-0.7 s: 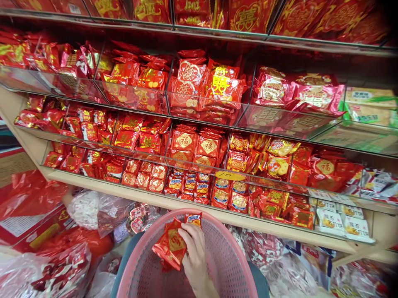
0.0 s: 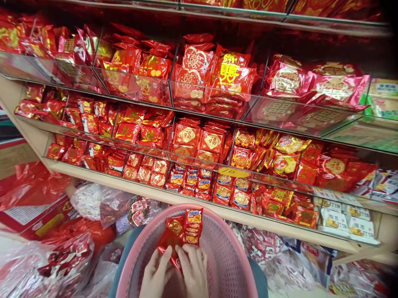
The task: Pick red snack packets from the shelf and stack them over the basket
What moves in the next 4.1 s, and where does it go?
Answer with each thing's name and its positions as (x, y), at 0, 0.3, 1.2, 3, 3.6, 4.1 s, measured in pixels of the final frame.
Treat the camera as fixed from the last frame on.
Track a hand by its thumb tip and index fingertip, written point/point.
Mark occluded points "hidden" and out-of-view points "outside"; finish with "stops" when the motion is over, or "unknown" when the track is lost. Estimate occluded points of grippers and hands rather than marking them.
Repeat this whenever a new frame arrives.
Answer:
red snack packet with gold diamond emblem: (170, 245) (167, 238) (176, 226) stops
left hand: (174, 250)/(170, 248) (167, 235)/(168, 235) (171, 228)/(170, 220) (168, 230)/(177, 230) (166, 229)/(179, 231) (165, 231)/(179, 233)
right hand: (178, 264)/(174, 246) (169, 270)/(181, 242) (185, 244)/(184, 237) (176, 256)/(173, 238) (177, 255)/(174, 237) (175, 254)/(173, 241)

